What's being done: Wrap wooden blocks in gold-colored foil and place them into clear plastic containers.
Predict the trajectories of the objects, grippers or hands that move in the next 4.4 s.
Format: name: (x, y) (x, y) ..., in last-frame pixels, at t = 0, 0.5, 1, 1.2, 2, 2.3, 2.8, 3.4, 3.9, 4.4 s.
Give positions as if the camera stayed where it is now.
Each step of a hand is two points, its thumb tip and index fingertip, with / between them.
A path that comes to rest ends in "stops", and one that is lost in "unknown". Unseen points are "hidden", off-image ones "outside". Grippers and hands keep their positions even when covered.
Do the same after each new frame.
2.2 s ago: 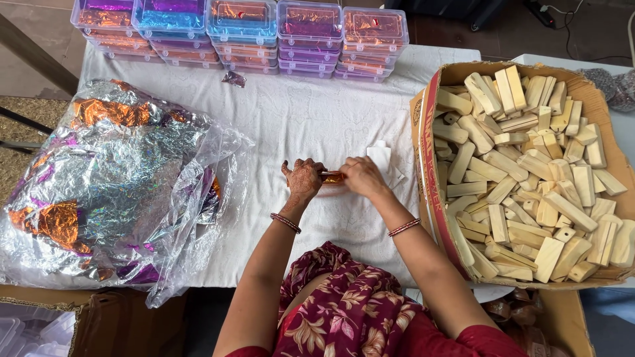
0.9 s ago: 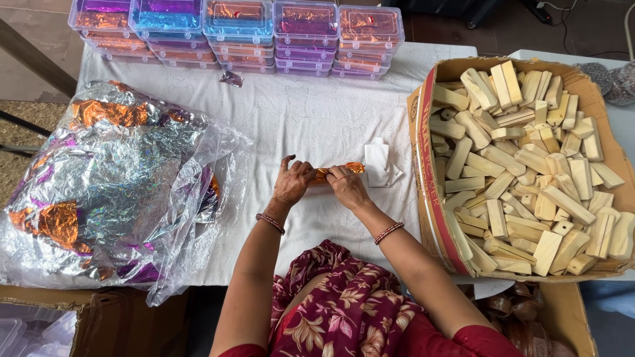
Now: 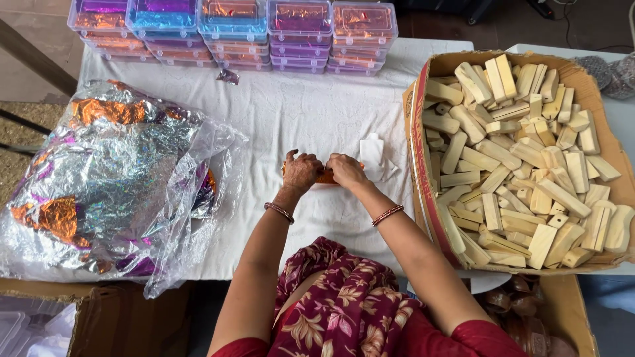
gold foil-wrapped wooden block: (323, 174) (327, 171) (326, 171) (330, 167) (320, 158) (321, 161) (324, 170) (347, 166) (362, 132) (331, 141)
clear plastic container with hinged lid: hidden hidden hidden hidden (97, 348) (94, 354) (75, 269) (306, 162) (318, 155) (316, 155)
left hand: (321, 172)/(319, 170) (320, 167)/(320, 169) (325, 192)/(320, 174) (286, 178)/(280, 160) (52, 336)/outside (81, 342)/outside (48, 282)/(36, 246) (311, 153)/(278, 134) (311, 175)/(284, 146) (312, 183)/(297, 153)
right hand: (339, 170)/(328, 169) (336, 178)/(331, 170) (334, 182)/(331, 168) (338, 177)/(335, 163) (337, 170)/(337, 153) (337, 175)/(336, 158) (340, 182)/(341, 167) (362, 175)/(356, 176) (371, 147)/(364, 148) (342, 159)/(344, 144)

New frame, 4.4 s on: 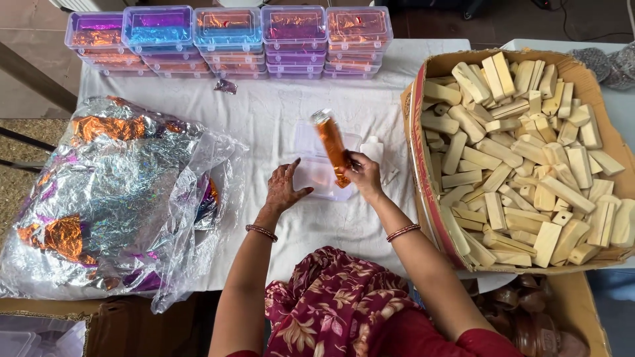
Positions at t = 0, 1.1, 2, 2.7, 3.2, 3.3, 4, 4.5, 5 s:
gold foil-wrapped wooden block: (332, 148) (323, 174) (309, 164) (316, 164) stops
left hand: (314, 191)/(298, 160) (309, 181)/(299, 163) (301, 179)/(296, 162) (302, 175)/(300, 162) (308, 169)/(309, 159) (307, 169)/(310, 158) (310, 171)/(308, 156) (309, 173)/(307, 154) (296, 175)/(297, 166)
right hand: (344, 165)/(345, 151) (342, 187)/(339, 169) (324, 178)/(318, 158) (329, 177)/(320, 158) (325, 166)/(321, 157) (328, 164)/(322, 158) (335, 168)/(332, 153) (335, 156)/(332, 156) (336, 163)/(335, 163)

